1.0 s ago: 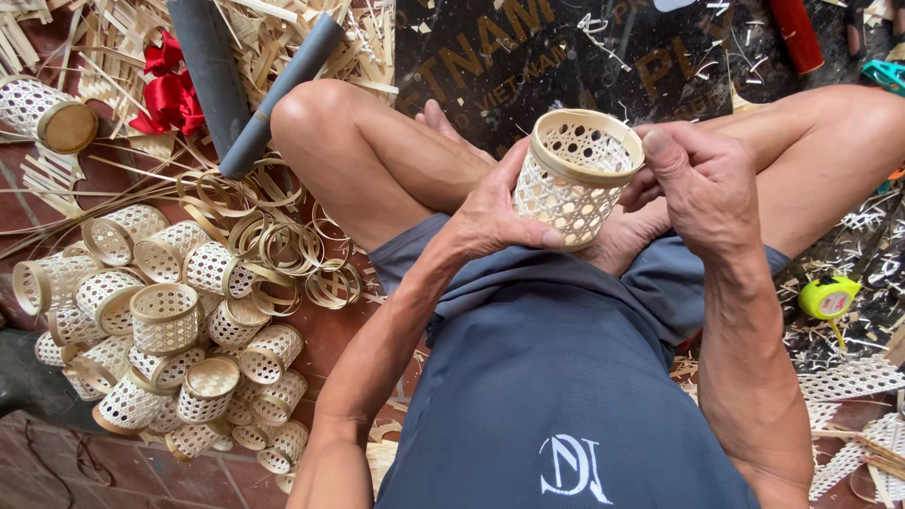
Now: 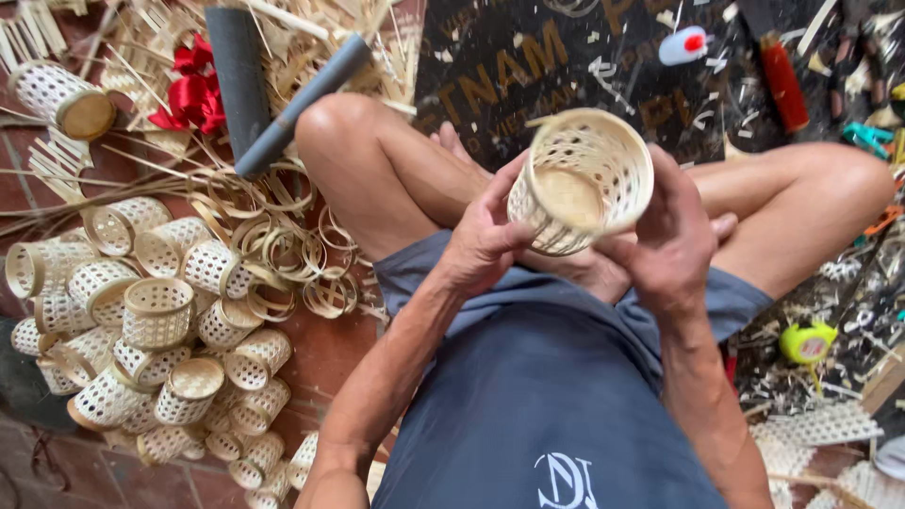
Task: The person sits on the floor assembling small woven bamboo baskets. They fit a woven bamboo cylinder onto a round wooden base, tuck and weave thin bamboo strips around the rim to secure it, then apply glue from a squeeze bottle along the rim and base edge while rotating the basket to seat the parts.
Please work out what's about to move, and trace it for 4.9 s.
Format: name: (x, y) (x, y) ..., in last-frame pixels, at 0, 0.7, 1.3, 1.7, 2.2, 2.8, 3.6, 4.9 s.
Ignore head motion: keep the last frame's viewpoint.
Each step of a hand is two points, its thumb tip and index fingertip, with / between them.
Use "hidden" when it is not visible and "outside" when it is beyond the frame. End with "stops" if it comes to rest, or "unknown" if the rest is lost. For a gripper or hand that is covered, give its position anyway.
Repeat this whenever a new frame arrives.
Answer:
woven bamboo basket: (578, 182) (530, 238) (505, 282) (516, 293) (545, 307) (563, 307) (583, 327) (549, 307)
glue squeeze bottle with red cap: (683, 47) (683, 47) (741, 30) (685, 352) (579, 322) (580, 308) (582, 290) hidden
left hand: (529, 227)/(544, 151) (397, 223)/(442, 124) (362, 270)/(477, 177) (365, 295)/(468, 202) (412, 275)/(513, 217) (466, 249)/(537, 225) (497, 247)/(588, 254) (464, 258)/(508, 194)
right hand: (603, 232)/(647, 150) (664, 64)/(738, 8) (688, 83)/(713, 36) (641, 357)/(680, 306) (639, 361)/(595, 301) (619, 342)/(587, 290) (598, 313)/(596, 283) (575, 359)/(547, 321)

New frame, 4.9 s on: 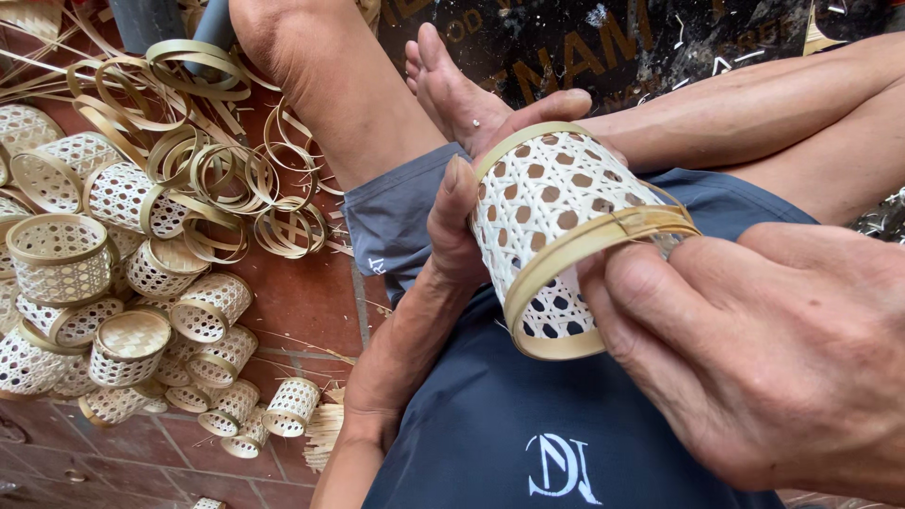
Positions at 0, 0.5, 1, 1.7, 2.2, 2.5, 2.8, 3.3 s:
woven bamboo basket: (577, 238) (537, 139) (564, 62) (671, 68) (553, 94) (480, 16) (518, 23) (478, 40)
glue squeeze bottle with red cap: hidden (824, 199) (716, 188) outside outside (671, 79) (630, 118) (672, 108)
left hand: (463, 171)/(522, 78) (383, 128)/(421, 32) (437, 154)/(434, 34) (557, 156)/(530, 73) (509, 166)/(537, 22) (374, 68)/outside (390, 81)/outside (378, 112)/(520, 32)
right hand: (631, 311)/(596, 260) (647, 253)/(615, 172) (725, 204)/(734, 86) (869, 34)/outside outside (681, 120)/(727, 10) (613, 155)/(662, 51) (662, 161)/(668, 57)

